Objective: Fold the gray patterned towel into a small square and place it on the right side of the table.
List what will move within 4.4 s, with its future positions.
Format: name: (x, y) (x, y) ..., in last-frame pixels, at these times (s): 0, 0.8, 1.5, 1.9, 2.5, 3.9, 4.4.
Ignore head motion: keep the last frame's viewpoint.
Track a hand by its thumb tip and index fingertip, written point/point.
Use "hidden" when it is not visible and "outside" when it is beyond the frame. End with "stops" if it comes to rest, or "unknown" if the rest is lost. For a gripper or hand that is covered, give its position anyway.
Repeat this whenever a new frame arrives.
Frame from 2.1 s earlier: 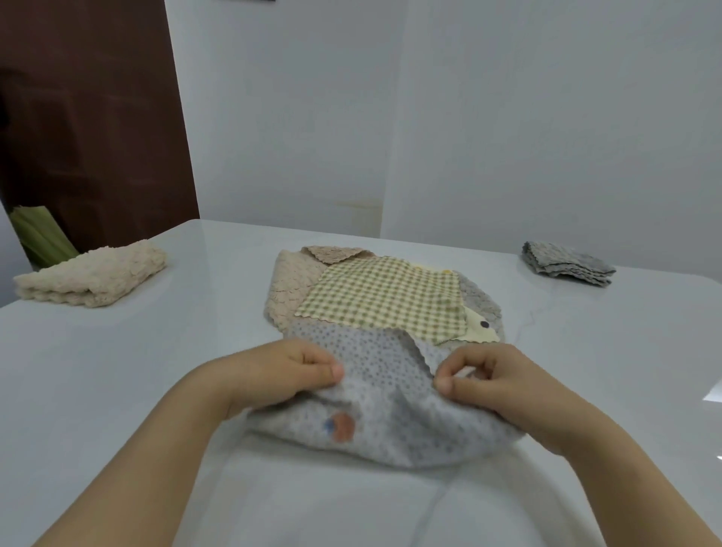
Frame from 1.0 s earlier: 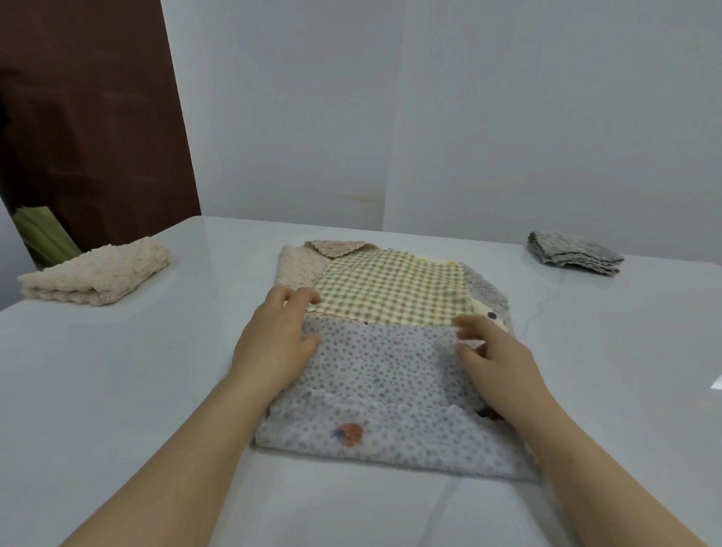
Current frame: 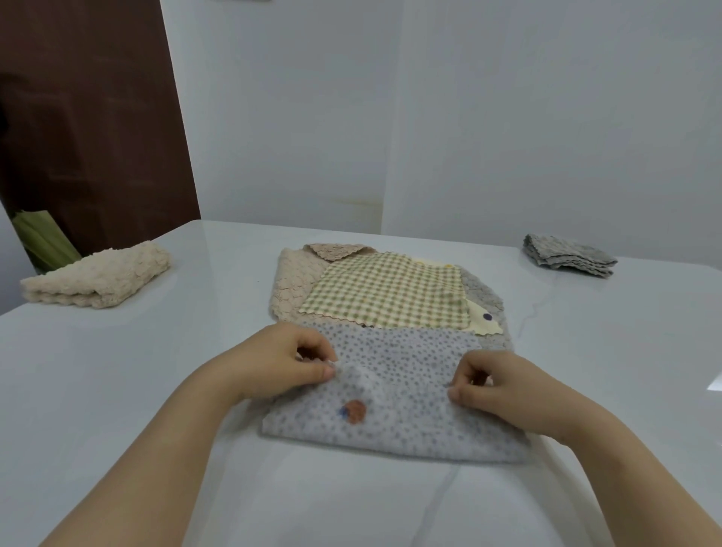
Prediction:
gray dotted towel: (397, 392) (394, 371) (392, 371) (394, 360) (397, 369) (395, 352) (405, 364)
left hand: (340, 365)/(342, 366) (313, 324)/(312, 314) (324, 336)/(317, 335) (317, 311)/(304, 311) (326, 332)/(311, 317) (312, 294)/(298, 297) (337, 328)/(333, 313)
right hand: (443, 386)/(457, 394) (467, 340)/(467, 345) (458, 337)/(449, 323) (467, 326)/(463, 322) (466, 327)/(472, 325) (480, 318)/(482, 323) (476, 329)/(477, 336)

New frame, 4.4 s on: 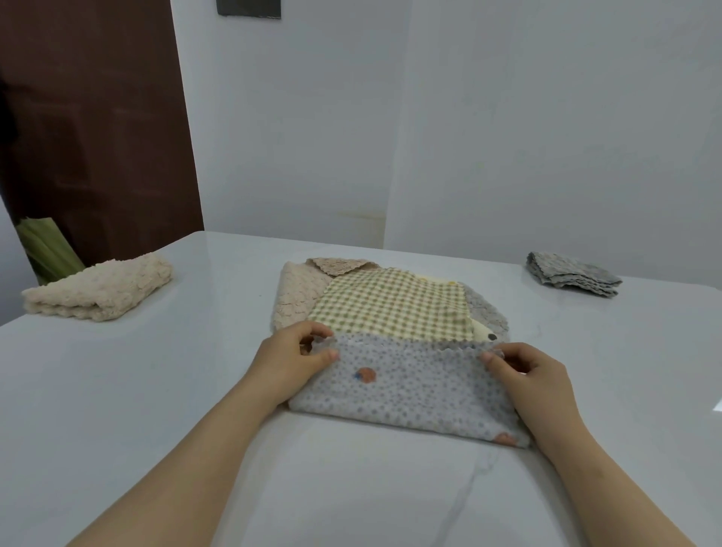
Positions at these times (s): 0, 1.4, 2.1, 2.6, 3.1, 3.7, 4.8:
gray dotted towel: (408, 386) (409, 367) (403, 402) (414, 396) (424, 398) (404, 405) (386, 395)
left hand: (340, 347)/(336, 332) (312, 294)/(310, 298) (331, 385)/(341, 344) (387, 379)/(376, 325) (419, 421)/(410, 368) (374, 327)/(379, 331) (363, 400)/(361, 360)
right hand: (482, 352)/(483, 359) (510, 321)/(517, 331) (480, 385)/(481, 343) (482, 383)/(503, 363) (513, 382)/(511, 350) (425, 356)/(437, 318) (419, 409)/(409, 386)

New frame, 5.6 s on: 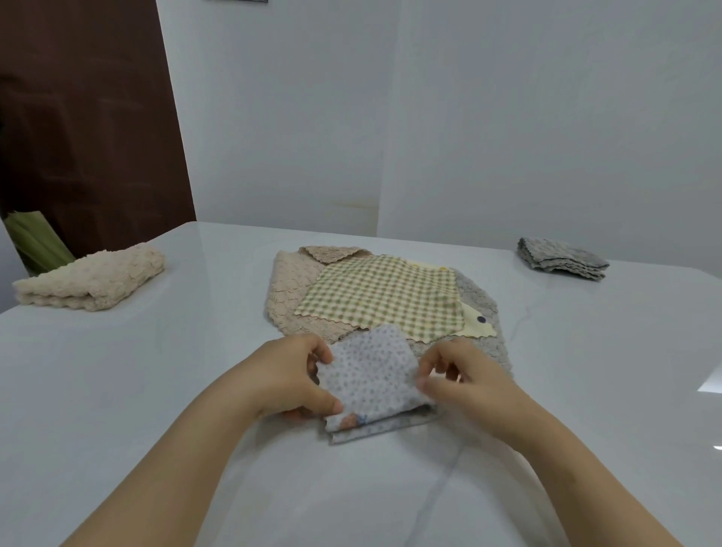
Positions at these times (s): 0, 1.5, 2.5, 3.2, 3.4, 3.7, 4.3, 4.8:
gray dotted towel: (376, 378) (392, 356) (556, 422) outside outside outside outside outside
left hand: (345, 404)/(338, 361) (381, 351)/(323, 294) (530, 402)/(544, 378) outside outside outside outside outside
right hand: (411, 381)/(415, 378) (399, 350)/(410, 333) (597, 426)/(578, 414) outside outside outside outside outside

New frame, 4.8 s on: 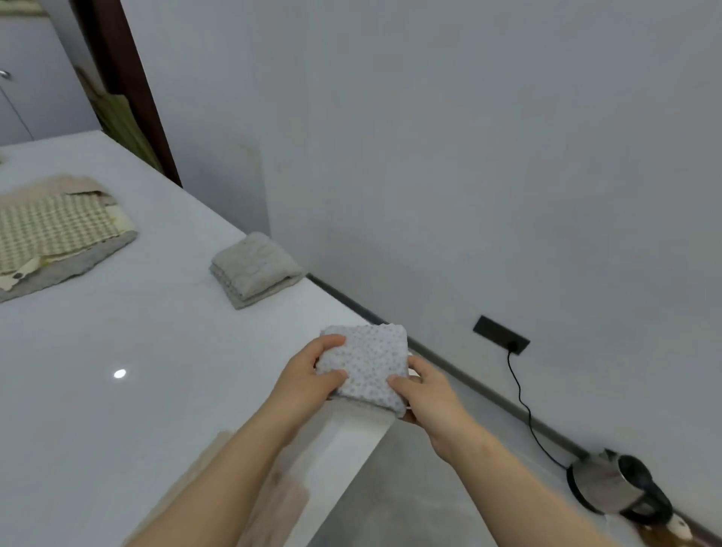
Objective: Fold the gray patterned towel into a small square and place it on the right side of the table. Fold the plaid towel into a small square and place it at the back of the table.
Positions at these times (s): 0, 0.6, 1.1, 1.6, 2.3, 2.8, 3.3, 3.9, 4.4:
gray dotted towel: (365, 363) (388, 263) (337, 222) (258, 200) (192, 204) (183, 206) stops
left hand: (342, 367)/(348, 337) (381, 261)/(384, 245) (332, 223)/(332, 206) (251, 202)/(246, 190) (182, 210)/(174, 197) (174, 208)/(163, 206) (251, 216)/(238, 215) (307, 292)/(291, 287) (340, 379)/(322, 368)
right hand: (389, 375)/(382, 358) (408, 260)/(401, 253) (351, 212)/(344, 210) (271, 190)/(265, 187) (211, 194)/(198, 196) (210, 195)/(205, 196) (271, 202)/(261, 202) (323, 279)/(306, 273) (368, 350)/(346, 343)

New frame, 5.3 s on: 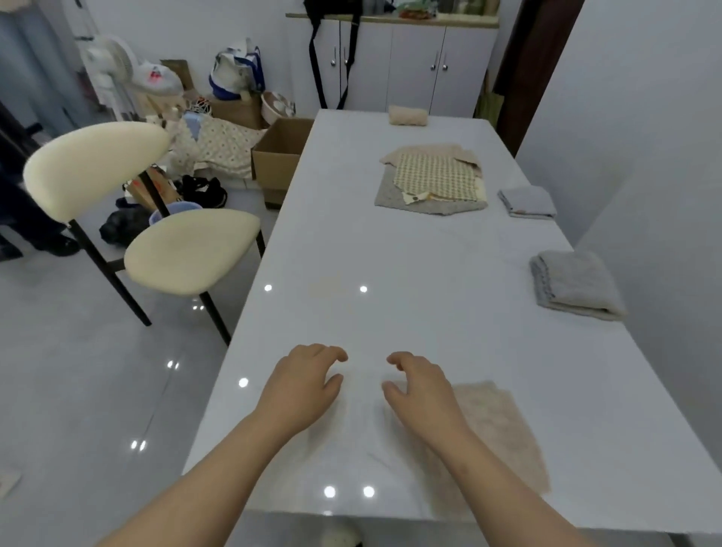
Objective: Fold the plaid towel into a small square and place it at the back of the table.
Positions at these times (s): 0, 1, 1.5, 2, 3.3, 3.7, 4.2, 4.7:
green plaid towel: (434, 177) (434, 177) (434, 177) (434, 177) (401, 162) (392, 168) (403, 179) (398, 177)
left hand: (341, 364)/(348, 343) (246, 255)/(265, 253) (274, 214)/(292, 214) (351, 173)/(365, 174) (369, 157)/(369, 159) (347, 168)/(365, 168) (375, 155)/(381, 158) (371, 157)/(379, 161)
right hand: (386, 375)/(385, 348) (270, 281)/(290, 277) (292, 230)/(310, 229) (359, 188)/(374, 189) (356, 173)/(368, 169) (357, 177)/(360, 178) (380, 174)/(383, 178) (368, 180)/(367, 179)

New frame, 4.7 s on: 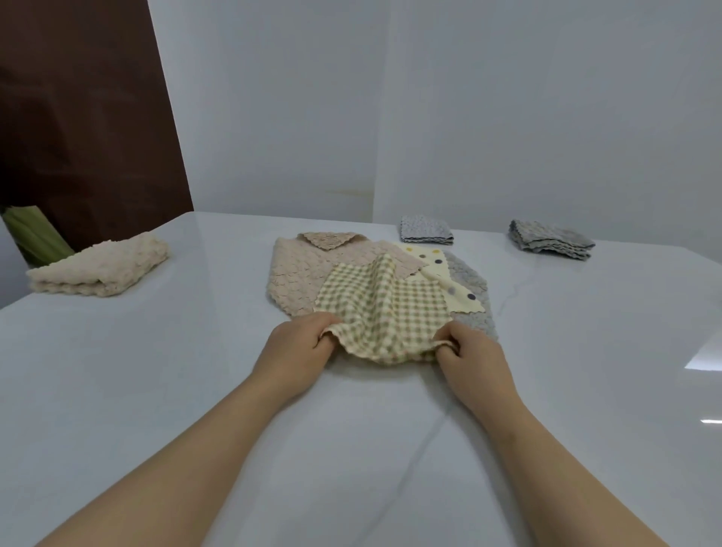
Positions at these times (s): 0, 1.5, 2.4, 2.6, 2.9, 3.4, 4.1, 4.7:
green plaid towel: (384, 310) (388, 372) (384, 376) (386, 380) (379, 376) (384, 356) (396, 351) (396, 346)
left hand: (333, 328)/(348, 320) (328, 325)/(334, 326) (314, 330)/(304, 325) (318, 337)/(309, 331) (301, 320)/(311, 320) (299, 318)/(308, 314) (307, 316)/(306, 311) (305, 296)/(306, 297)
right hand: (444, 343)/(434, 346) (432, 346)/(436, 352) (448, 346)/(450, 339) (446, 348)/(450, 345) (444, 347)/(445, 341) (459, 321)/(463, 316) (468, 313)/(475, 308) (474, 310)/(481, 306)

